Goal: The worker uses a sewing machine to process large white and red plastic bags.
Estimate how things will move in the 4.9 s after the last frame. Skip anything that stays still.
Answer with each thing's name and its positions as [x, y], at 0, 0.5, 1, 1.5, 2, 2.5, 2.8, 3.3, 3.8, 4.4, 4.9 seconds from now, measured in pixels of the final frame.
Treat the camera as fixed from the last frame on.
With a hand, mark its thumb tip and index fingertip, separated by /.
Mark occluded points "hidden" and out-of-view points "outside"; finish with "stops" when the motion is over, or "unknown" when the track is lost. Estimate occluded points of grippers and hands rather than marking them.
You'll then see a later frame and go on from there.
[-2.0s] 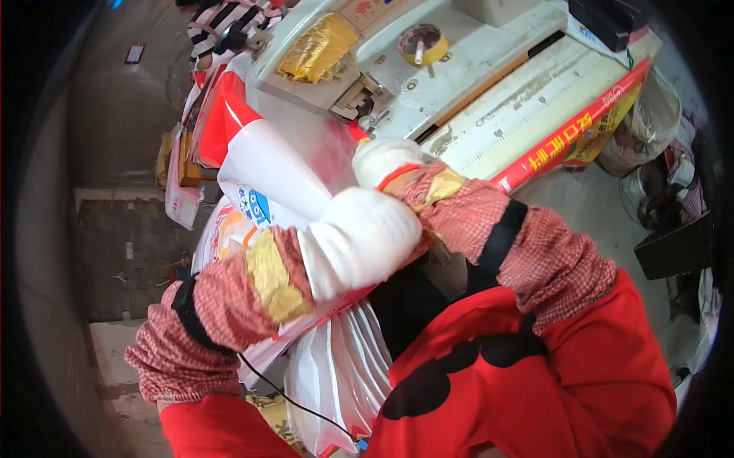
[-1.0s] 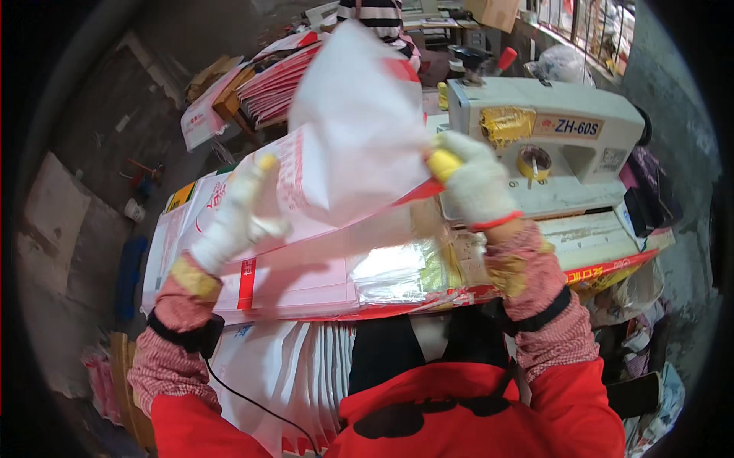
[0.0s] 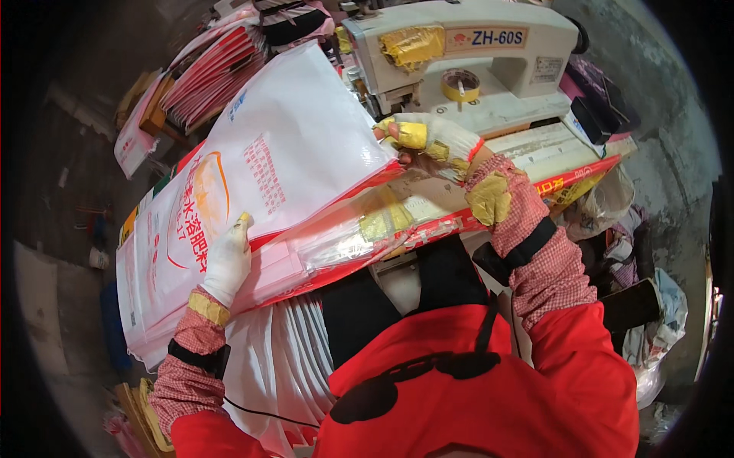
white and red plastic bag: [243, 195] [285, 177] [275, 150] [265, 175] [290, 195] [285, 194] [303, 210] [310, 197] [287, 168] [272, 169] [270, 168]
left hand: [238, 242]/[245, 216] [297, 169]/[304, 117] [343, 204]/[335, 200] [385, 226]/[380, 226] [353, 115]/[366, 110] [321, 141]/[334, 139] [309, 120]/[309, 118] [312, 122]/[312, 118] [305, 114]/[309, 105] [415, 272]/[417, 266] [410, 226]/[407, 223]
right hand: [385, 125]/[376, 137] [397, 187]/[391, 158] [377, 139]/[374, 135] [396, 182]/[394, 179] [369, 194]/[358, 181] [363, 213]/[348, 203] [413, 200]/[404, 170] [406, 180]/[390, 172] [394, 166]/[377, 160] [386, 193]/[385, 192] [395, 182]/[391, 175]

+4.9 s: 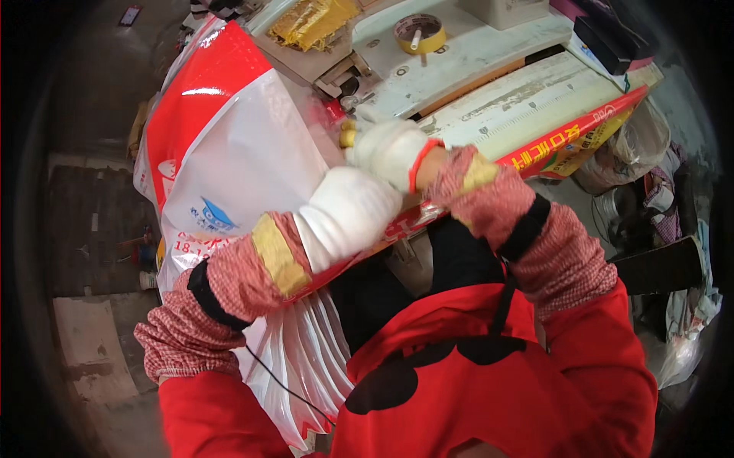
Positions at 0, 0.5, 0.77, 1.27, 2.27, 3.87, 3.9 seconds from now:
white and red plastic bag: [227, 200] [220, 196] [212, 189] [199, 221] [205, 235] [231, 411] [228, 412]
left hand: [382, 221]/[381, 217] [365, 174]/[363, 171] [312, 111]/[312, 110] [118, 239]/[92, 222] [202, 292]/[203, 279] outside/[245, 452] outside/[246, 456]
right hand: [366, 169]/[364, 160] [369, 141]/[357, 135] [392, 141]/[372, 129] [305, 143]/[297, 131] [309, 207]/[311, 200] [213, 308]/[213, 296] [209, 320]/[204, 310]

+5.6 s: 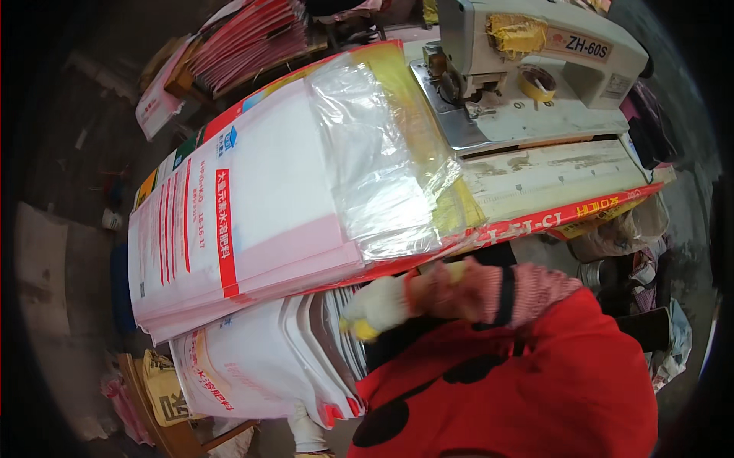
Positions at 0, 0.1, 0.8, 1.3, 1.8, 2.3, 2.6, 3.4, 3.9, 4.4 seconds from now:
white and red plastic bag: [247, 364] [248, 361] [221, 377] stops
white and red plastic bag: [241, 218] [241, 218] [241, 185] [230, 196] [236, 212] [230, 226] [250, 245] [237, 201] [296, 221] [302, 229]
left hand: [296, 400]/[303, 392] [298, 399]/[293, 398] [351, 154]/[336, 148] [326, 131]/[329, 140] [248, 140]/[242, 145] [311, 352]/[313, 339] [299, 105]/[304, 79] outside outside outside
right hand: [353, 320]/[350, 313] [375, 236]/[365, 221] [386, 248]/[366, 227] [330, 150]/[350, 145] [294, 251]/[292, 219] [309, 121]/[300, 131] [259, 129]/[260, 132] [283, 228]/[294, 227] [469, 170]/[483, 138] [450, 172]/[434, 159]

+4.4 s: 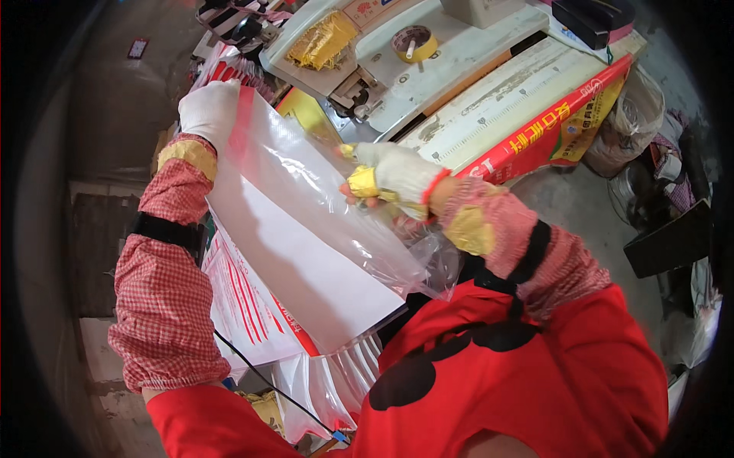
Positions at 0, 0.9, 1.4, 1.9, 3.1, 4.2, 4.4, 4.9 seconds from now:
white and red plastic bag: [287, 263] [274, 253] [271, 258] [331, 246] [285, 204] [292, 182] [286, 180] [297, 198]
left hand: [227, 93]/[226, 93] [174, 106]/[179, 105] [178, 113]/[179, 113] [325, 120]/[328, 115] [280, 97]/[278, 97] [278, 284]/[253, 267] [353, 297]/[348, 293] [395, 298]/[383, 284]
right hand: [348, 184]/[343, 175] [302, 169]/[319, 153] [296, 203]/[296, 196] [447, 232]/[441, 222] [353, 136]/[359, 136] [352, 143]/[357, 146] [352, 175]/[349, 168] [361, 152]/[374, 133]

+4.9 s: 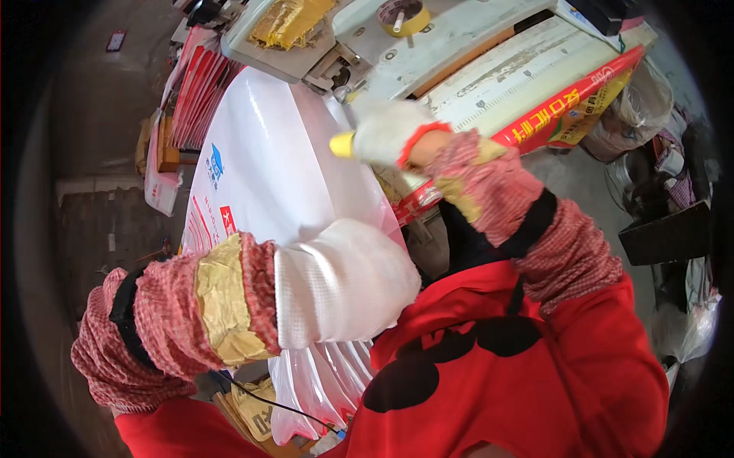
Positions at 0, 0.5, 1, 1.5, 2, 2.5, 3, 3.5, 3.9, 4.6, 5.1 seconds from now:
white and red plastic bag: [270, 200] [249, 181] [243, 169] [246, 172] [261, 196] [255, 203] [248, 156] [249, 197] [245, 200] [251, 206] [224, 182]
left hand: [383, 311]/[369, 295] [306, 277]/[307, 269] [316, 247]/[312, 223] [320, 218]/[308, 204] [373, 314]/[370, 308] [288, 148]/[308, 132] [380, 223]/[382, 215] [319, 182]/[317, 177] [329, 131]/[325, 122] [377, 201]/[367, 209] [333, 152]/[332, 148]
right hand: [341, 141]/[357, 117] [351, 120]/[361, 119] [322, 127]/[294, 150] [349, 102]/[355, 124] [334, 113]/[320, 134] [334, 127]/[315, 141] [340, 153]/[343, 148] [374, 164]/[374, 157] [356, 142]/[353, 147] [366, 151]/[374, 147] [341, 147]/[347, 159]

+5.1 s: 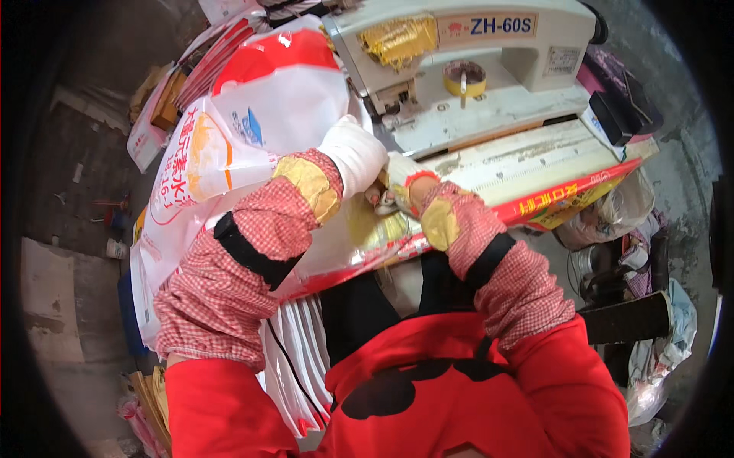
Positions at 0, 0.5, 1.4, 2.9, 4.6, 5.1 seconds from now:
white and red plastic bag: [241, 155] [221, 148] [212, 169] [247, 290] [229, 274] [208, 394]
left hand: [357, 170]/[356, 167] [161, 196]/[167, 172] [133, 233]/[133, 220] [265, 390]/[274, 372] [203, 388]/[220, 386] [271, 442]/[286, 439]
right hand: [367, 169]/[366, 182] [343, 144]/[343, 131] [399, 246]/[388, 236] [370, 191]/[358, 167] [322, 205]/[315, 194] [235, 321]/[231, 317]

